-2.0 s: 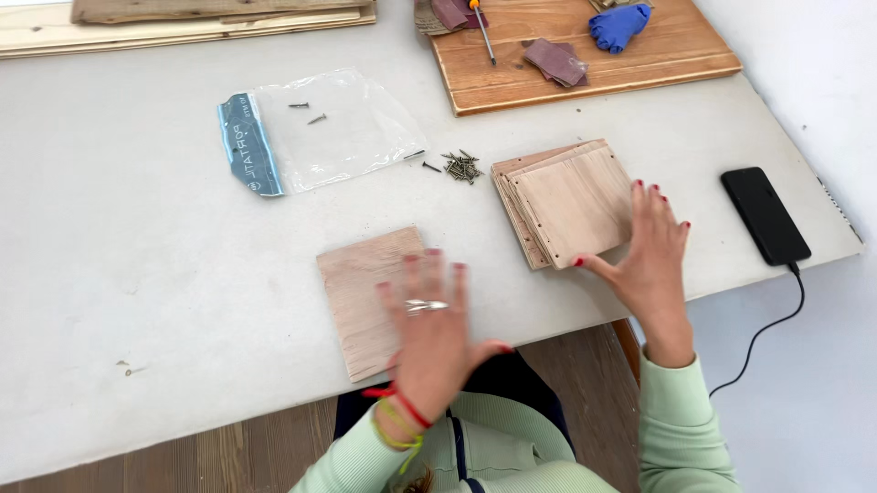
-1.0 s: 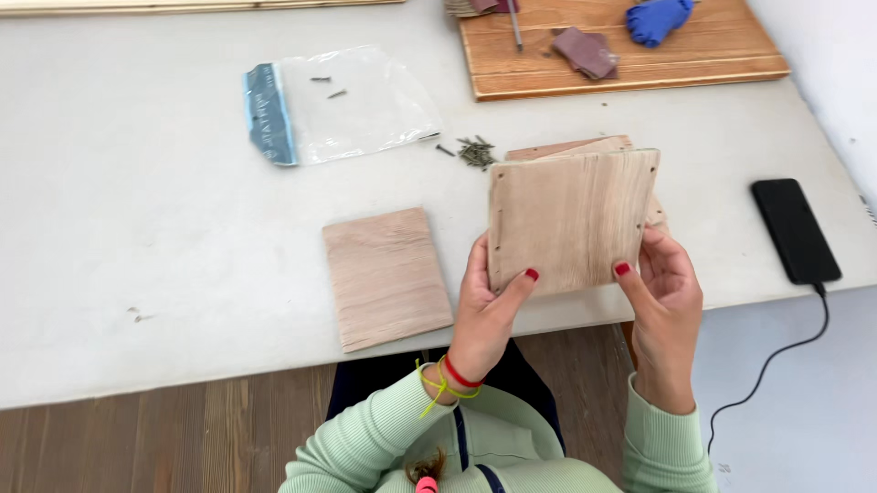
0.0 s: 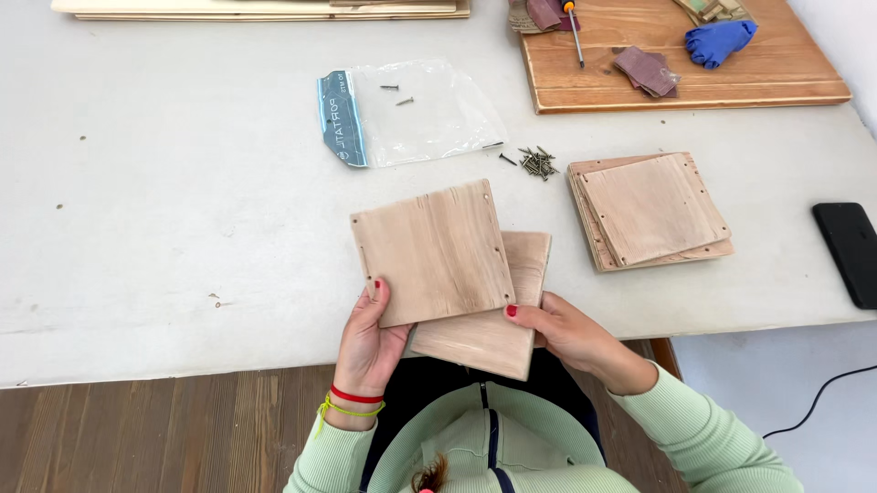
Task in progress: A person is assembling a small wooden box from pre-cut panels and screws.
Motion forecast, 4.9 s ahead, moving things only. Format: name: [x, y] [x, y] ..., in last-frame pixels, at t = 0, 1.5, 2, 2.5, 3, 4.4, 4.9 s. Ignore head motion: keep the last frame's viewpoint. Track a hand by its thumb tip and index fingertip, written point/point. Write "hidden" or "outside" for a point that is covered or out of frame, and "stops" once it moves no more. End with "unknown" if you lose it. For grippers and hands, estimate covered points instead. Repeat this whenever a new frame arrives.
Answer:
plain plywood panel without holes: [482, 315] [563, 281] [578, 230] [571, 227] [571, 232] [582, 230] [573, 211]
small plywood panel with drilled holes: [432, 252] [431, 263] [436, 263] [438, 264] [438, 263] [449, 246] [444, 254]
left hand: [373, 279]/[384, 261] [392, 287]/[385, 259] [416, 302]/[373, 246] [434, 310]/[399, 237] [447, 325]/[471, 220] [459, 311]/[493, 205] [453, 314]/[476, 211]
right hand: [515, 310]/[496, 298] [567, 300]/[568, 279] [613, 257]/[615, 235] [621, 236]/[626, 193] [606, 230]/[599, 164] [618, 265]/[650, 187] [597, 244]/[617, 171]

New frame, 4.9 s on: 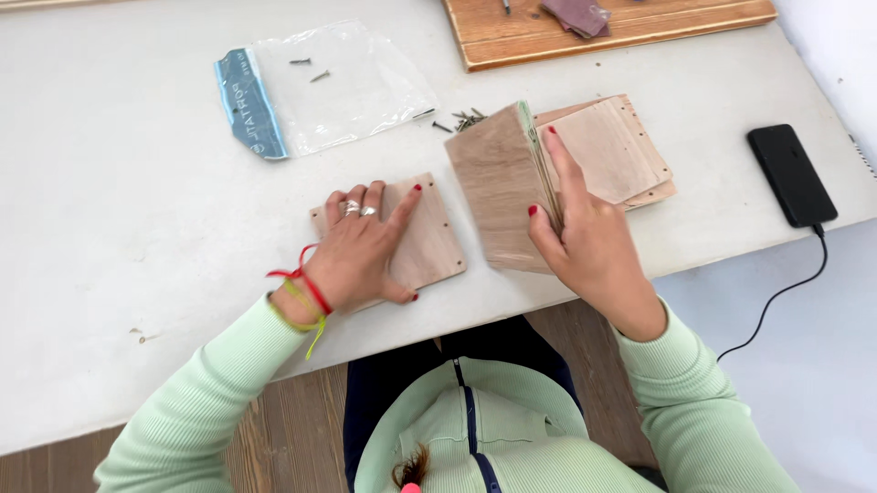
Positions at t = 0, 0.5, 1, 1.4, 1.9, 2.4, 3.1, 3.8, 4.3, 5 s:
plain plywood panel without holes: [502, 189] [447, 182] [415, 222] stops
small plywood panel with drilled holes: [389, 242] [381, 239] [413, 218] [411, 217] [406, 217] [384, 216] [372, 203] [365, 199] [357, 195] [403, 209]
second plywood panel with drilled holes: [608, 155] [608, 155] [585, 154] [586, 155] [583, 168] [534, 201] [478, 191] [474, 192] [489, 187] [442, 201]
left hand: [408, 304]/[414, 192] [395, 319]/[378, 185] [426, 280]/[429, 167] [413, 257]/[372, 162] [390, 212]/[354, 168] [360, 222]/[341, 186] [354, 226]/[333, 193] [347, 223]/[339, 186] [335, 204]/[332, 171] [401, 251]/[391, 182]
right hand: [539, 213]/[548, 132] [454, 196]/[457, 154] [574, 158]/[627, 104] [561, 187]/[649, 104] [593, 173]/[664, 101] [546, 229]/[580, 201] [487, 238]/[498, 216] [487, 243]/[483, 244] [500, 236]/[499, 220] [451, 265]/[465, 203]

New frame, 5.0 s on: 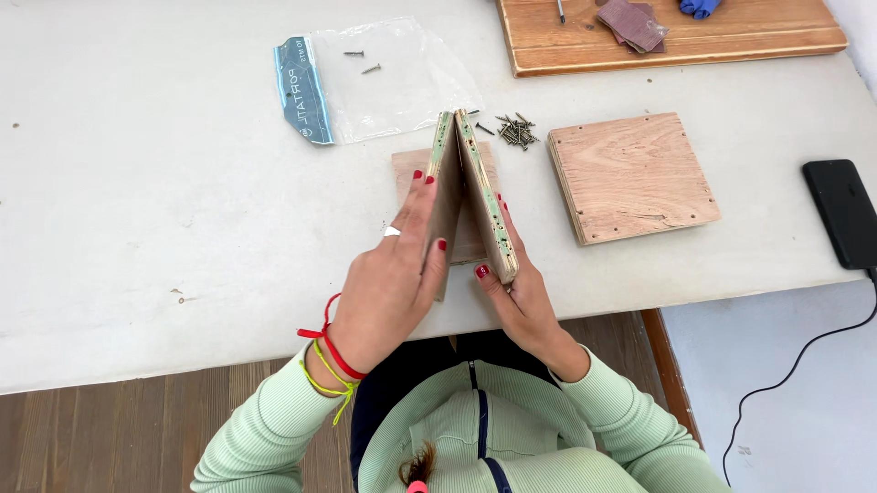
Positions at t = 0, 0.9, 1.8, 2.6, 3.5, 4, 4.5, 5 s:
small plywood panel with drilled holes: [441, 203] [437, 178] [410, 156] [406, 157] [403, 147] [403, 148] [390, 161] [294, 225]
second plywood panel with drilled holes: [485, 196] [529, 190] [523, 187] [517, 191] [542, 215] [615, 206] [697, 175] [757, 161]
left hand: [434, 243]/[433, 175] [408, 193]/[417, 160] [415, 150]/[389, 138] [392, 151]/[388, 135] [460, 188]/[461, 152] [461, 181]/[467, 159] [448, 132]/[447, 118] [336, 159]/[329, 172]
right hand: [480, 263]/[501, 204] [534, 232]/[532, 206] [527, 240]/[519, 217] [528, 239]/[532, 206] [568, 257]/[565, 232] [641, 254]/[658, 225] [729, 222]/[712, 200] [792, 185]/[843, 168]

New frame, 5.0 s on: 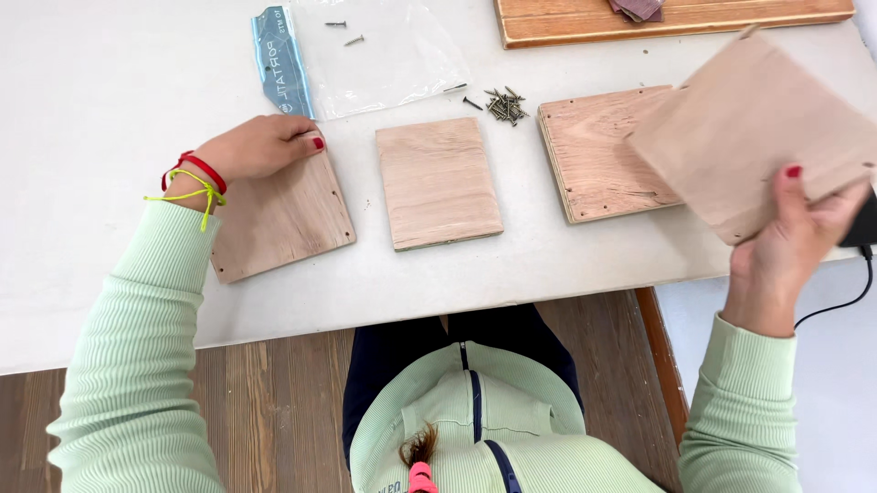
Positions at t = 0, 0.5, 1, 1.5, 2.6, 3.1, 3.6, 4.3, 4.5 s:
plain plywood panel without holes: [438, 182] [438, 182] [445, 182] [438, 212] [391, 273] stops
second plywood panel with drilled holes: [754, 137] [671, 150] [656, 152] [683, 142] [426, 207] [431, 205] [424, 194] stops
large thick plywood panel with holes: [610, 153] [610, 153] [610, 153] [610, 153] [622, 151] [740, 89] [625, 153] hidden hidden
left hand: [320, 139]/[314, 153] [383, 168]/[374, 135] [444, 212]/[422, 137] [438, 215]/[424, 142] [385, 188]/[375, 152] [393, 188]/[377, 144] [473, 189]/[449, 119] [594, 271]/[603, 152] [582, 251]/[567, 166]
right hand: [789, 163]/[842, 144] [714, 149]/[774, 124] [691, 160]/[736, 130] [742, 144]/[758, 131] [581, 205]/[587, 158] [813, 101]/[810, 87] [775, 148]/[791, 137] [626, 200]/[633, 142] [580, 179]/[567, 153]

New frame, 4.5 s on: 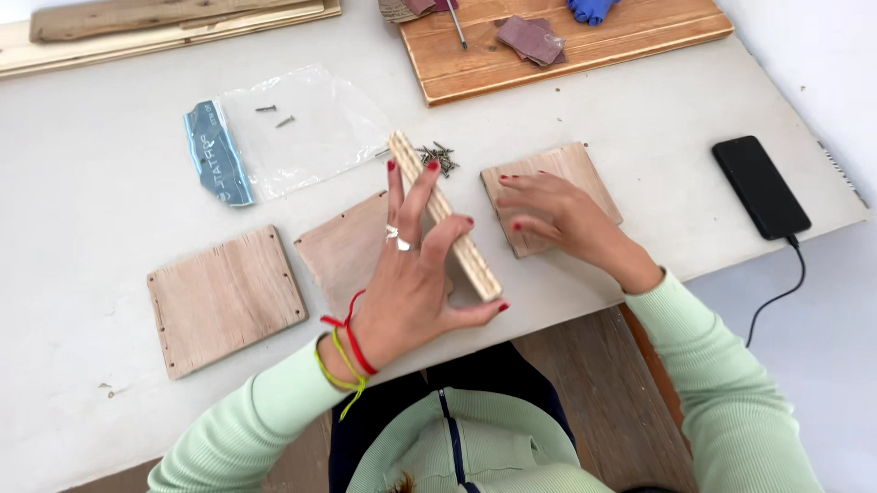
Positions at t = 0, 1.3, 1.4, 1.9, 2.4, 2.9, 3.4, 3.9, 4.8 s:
large thick plywood panel with holes: [444, 219] [434, 211] [434, 213] [434, 212] [456, 204] [463, 201] [460, 200] [460, 214] [443, 210]
screwdriver with orange and black handle: [455, 19] [455, 19] [455, 19] [455, 19] [455, 19] [455, 19] [455, 19] [455, 19] [565, 12]
small metal screw: hidden [481, 229] [477, 238] [457, 243] [483, 242] [474, 241] [463, 241] hidden hidden
left hand: [509, 300]/[471, 230] [482, 297]/[450, 231] [478, 296]/[449, 234] [483, 279]/[452, 233] [484, 286]/[418, 195] [490, 282]/[434, 193] [485, 282]/[432, 202] [511, 287]/[486, 232] [487, 306]/[475, 230]
right hand: [509, 222]/[492, 199] [486, 224]/[486, 219] [485, 233]/[484, 227] [468, 244]/[465, 238] [491, 246]/[490, 234] [496, 235]/[501, 224] [496, 208]/[498, 207] [451, 38]/[463, 38] [552, 32]/[552, 40]

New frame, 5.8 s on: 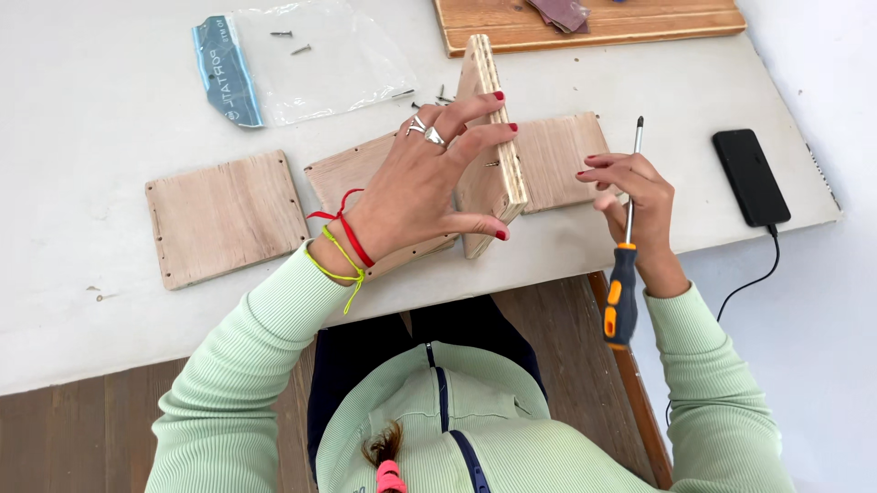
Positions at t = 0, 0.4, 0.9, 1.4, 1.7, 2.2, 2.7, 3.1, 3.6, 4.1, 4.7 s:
second plywood panel with drilled holes: [367, 192] [367, 192] [367, 192] [374, 200] [373, 200] [369, 187] [368, 157] [410, 217] [440, 208] [473, 205] [439, 211]
large thick plywood panel with holes: [489, 144] [482, 147] [471, 145] [473, 148] [476, 148] [478, 147] [477, 146] [473, 145] [473, 143] [484, 133] [486, 141]
screwdriver with orange and black handle: [625, 249] [577, 273] [555, 258] [557, 258] [560, 259] [560, 258] [553, 261] [543, 263] [544, 264] stops
left hand: [513, 235]/[510, 133] [496, 215]/[493, 106] [419, 288]/[427, 198] [370, 268]/[399, 240] [361, 269]/[397, 242] [356, 244]/[388, 217] [335, 146]/[349, 97] [371, 223]/[401, 185] [412, 244]/[440, 195] [456, 247]/[470, 235] [417, 221]/[407, 211]
right hand: [599, 197]/[580, 178] [562, 228]/[517, 166] [522, 221]/[502, 167] [528, 218]/[510, 167] [528, 218]/[510, 167] [529, 219]/[509, 168] [524, 221]/[506, 168] [518, 216]/[499, 168] [518, 218]/[496, 168] [520, 217]/[504, 165] [511, 215]/[506, 161]

